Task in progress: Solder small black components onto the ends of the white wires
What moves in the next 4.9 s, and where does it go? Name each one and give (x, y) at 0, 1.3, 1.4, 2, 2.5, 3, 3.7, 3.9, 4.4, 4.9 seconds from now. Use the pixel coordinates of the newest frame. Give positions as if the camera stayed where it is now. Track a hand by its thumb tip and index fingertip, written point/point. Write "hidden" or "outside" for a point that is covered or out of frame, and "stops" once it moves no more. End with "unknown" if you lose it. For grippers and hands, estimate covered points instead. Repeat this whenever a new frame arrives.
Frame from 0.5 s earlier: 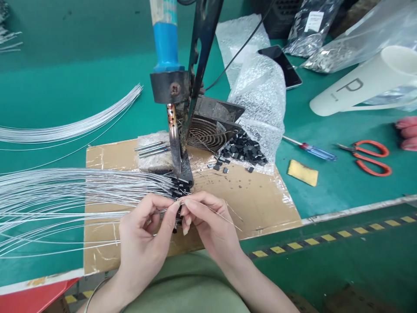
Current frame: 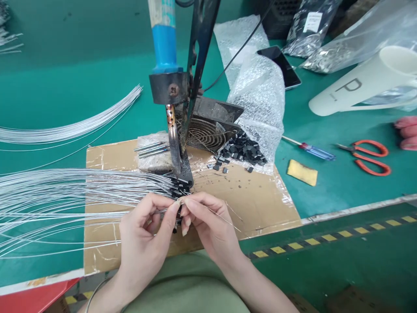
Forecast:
thin silver solder wire: (217, 215) (220, 216) (220, 216) (222, 213) (221, 215) (217, 216) (261, 199) (266, 202) (254, 208) (223, 215)
small black component: (224, 170) (224, 170) (224, 170) (224, 170) (224, 170) (224, 170) (222, 172) (227, 175) (218, 181) (182, 198)
left hand: (177, 204)/(177, 212) (174, 205)/(176, 211) (174, 205)/(176, 212) (173, 207)/(176, 216) (175, 205)/(176, 212) (177, 204)/(178, 210) (173, 202)/(174, 206) (174, 202)/(174, 207) (172, 201)/(171, 206) (177, 205)/(178, 211)
right hand: (186, 201)/(183, 208) (184, 204)/(183, 204) (184, 205)/(183, 207) (187, 206)/(185, 210) (186, 203)/(183, 206) (186, 204)/(182, 205) (226, 171)/(230, 175) (229, 174)/(232, 176) (221, 184)/(217, 183) (185, 198)/(184, 199)

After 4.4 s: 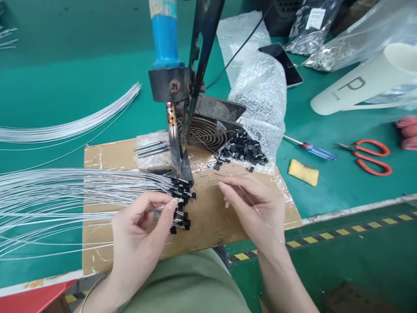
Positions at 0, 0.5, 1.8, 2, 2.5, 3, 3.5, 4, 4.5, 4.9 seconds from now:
thin silver solder wire: (255, 209) (225, 216) (225, 220) (223, 224) (221, 209) stops
pair of white wires: (98, 214) (99, 211) (98, 201) (97, 199) (100, 192) (100, 191) (97, 192) stops
small black component: (219, 182) (183, 200) (178, 189) (177, 185) (177, 177) stops
left hand: (172, 202)/(171, 207) (177, 206)/(178, 212) (176, 194)/(173, 199) (176, 191)/(173, 195) (173, 182)/(172, 186) stops
right hand: (222, 184)/(218, 183) (185, 199)/(184, 200) (207, 198)/(212, 213) (197, 203)/(204, 213) (195, 190)/(203, 202) (196, 187)/(204, 202) (195, 187)/(203, 202) (195, 188)/(202, 201) (193, 190)/(200, 200) (193, 190)/(200, 201)

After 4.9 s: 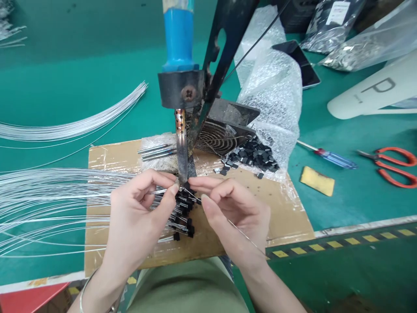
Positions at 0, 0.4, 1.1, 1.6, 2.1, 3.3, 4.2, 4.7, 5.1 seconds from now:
thin silver solder wire: (229, 221) (229, 222) (228, 226) (226, 229) (223, 231) stops
right hand: (199, 198)/(207, 211) (199, 198)/(207, 212) (197, 200)/(205, 212) (196, 204)/(204, 216) (196, 202)/(200, 214) (194, 203)/(198, 213) (194, 203)/(196, 211) (193, 202)/(196, 210) (193, 202)/(194, 208)

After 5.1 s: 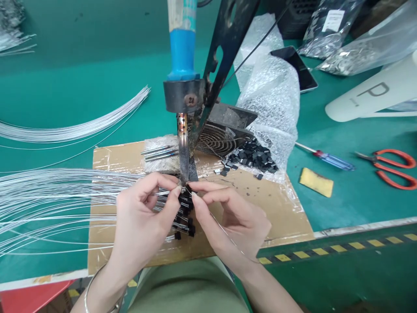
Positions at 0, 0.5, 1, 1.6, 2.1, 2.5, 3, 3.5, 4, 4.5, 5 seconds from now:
thin silver solder wire: (222, 229) (222, 230) (251, 218) (273, 218) (272, 216) (287, 224) (237, 259) (229, 253) (222, 253) (236, 226) (225, 235)
pair of white wires: hidden hidden hidden (73, 134) (71, 134) (41, 134) (90, 235) (93, 234) (95, 226) (97, 224) (98, 221)
small black component: (259, 177) (259, 177) (259, 177) (238, 179) (235, 180) (244, 190) stops
left hand: (178, 189)/(180, 195) (177, 191)/(179, 197) (170, 195)/(174, 200) (107, 136)/(100, 133) (89, 126)/(94, 129) (62, 128)/(67, 139) (115, 231)/(113, 240) (139, 235)/(140, 230) (184, 226)/(185, 236) (177, 214)/(175, 223) (178, 214)/(174, 220)
right hand: (194, 201)/(195, 206) (195, 201)/(196, 208) (226, 188)/(228, 198) (244, 183)/(247, 193) (243, 184)/(247, 191) (266, 183)/(264, 189) (201, 241)/(200, 248) (196, 232)/(201, 246) (193, 226)/(195, 239) (222, 199)/(195, 209) (186, 217)/(180, 216)

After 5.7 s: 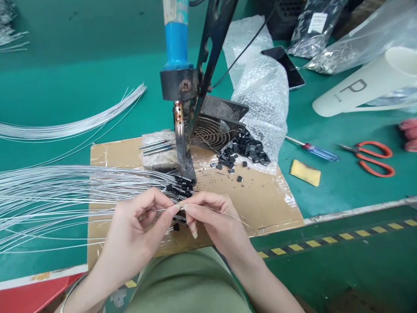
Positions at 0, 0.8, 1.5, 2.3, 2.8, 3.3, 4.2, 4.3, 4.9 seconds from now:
thin silver solder wire: (223, 214) (222, 214) (219, 212) (219, 217) (223, 214) (221, 215) (277, 199) (277, 202) (289, 198)
pair of white wires: (99, 210) (100, 209) (100, 208) (99, 208) (100, 209) (100, 207) (99, 209) (98, 209) (106, 205)
left hand: (176, 206)/(174, 217) (172, 205)/(174, 213) (170, 201)/(171, 206) (172, 204)/(175, 209) (174, 206)/(177, 211) (173, 203)/(175, 207) (169, 200)/(171, 200) stops
right hand: (186, 207)/(183, 209) (187, 201)/(181, 205) (192, 197)/(181, 198) (185, 203)/(182, 206) (186, 203)/(186, 210) (187, 201)/(183, 206) (241, 180)/(238, 179) (241, 180)/(238, 181) (248, 181)/(246, 179)

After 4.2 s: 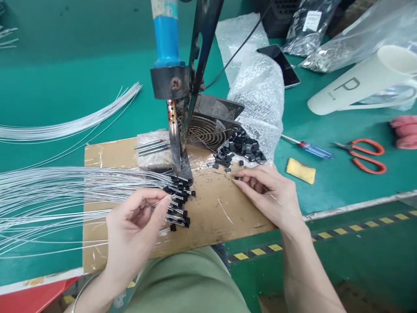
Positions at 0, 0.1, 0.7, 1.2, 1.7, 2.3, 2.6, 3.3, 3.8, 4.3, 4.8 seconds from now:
thin silver solder wire: (274, 198) (274, 201) (285, 197) (279, 203) (229, 207) (222, 213) (223, 217) (221, 218) (220, 206) stops
pair of white wires: (93, 212) (91, 212) (99, 208) (96, 207) (96, 207) (100, 201) (100, 201) (99, 195) (100, 189) stops
small black component: (236, 178) (234, 177) (242, 181) (238, 177) (192, 187) (181, 192) (181, 192) (178, 182) (177, 174) stops
left hand: (165, 201)/(168, 201) (165, 200)/(166, 201) (167, 200)/(169, 202) (168, 199)/(171, 204) (169, 196)/(171, 201) (174, 199)/(177, 205) (176, 198)/(178, 204) (174, 188)/(175, 192) (172, 181)/(172, 184) stops
right hand: (238, 179)/(234, 178) (237, 179)/(235, 180) (244, 180)/(243, 179) (237, 178)/(243, 177) (194, 189)/(192, 188) (184, 193)/(181, 194) (196, 191)/(181, 190) (198, 197)/(205, 210) (194, 187)/(202, 201) stops

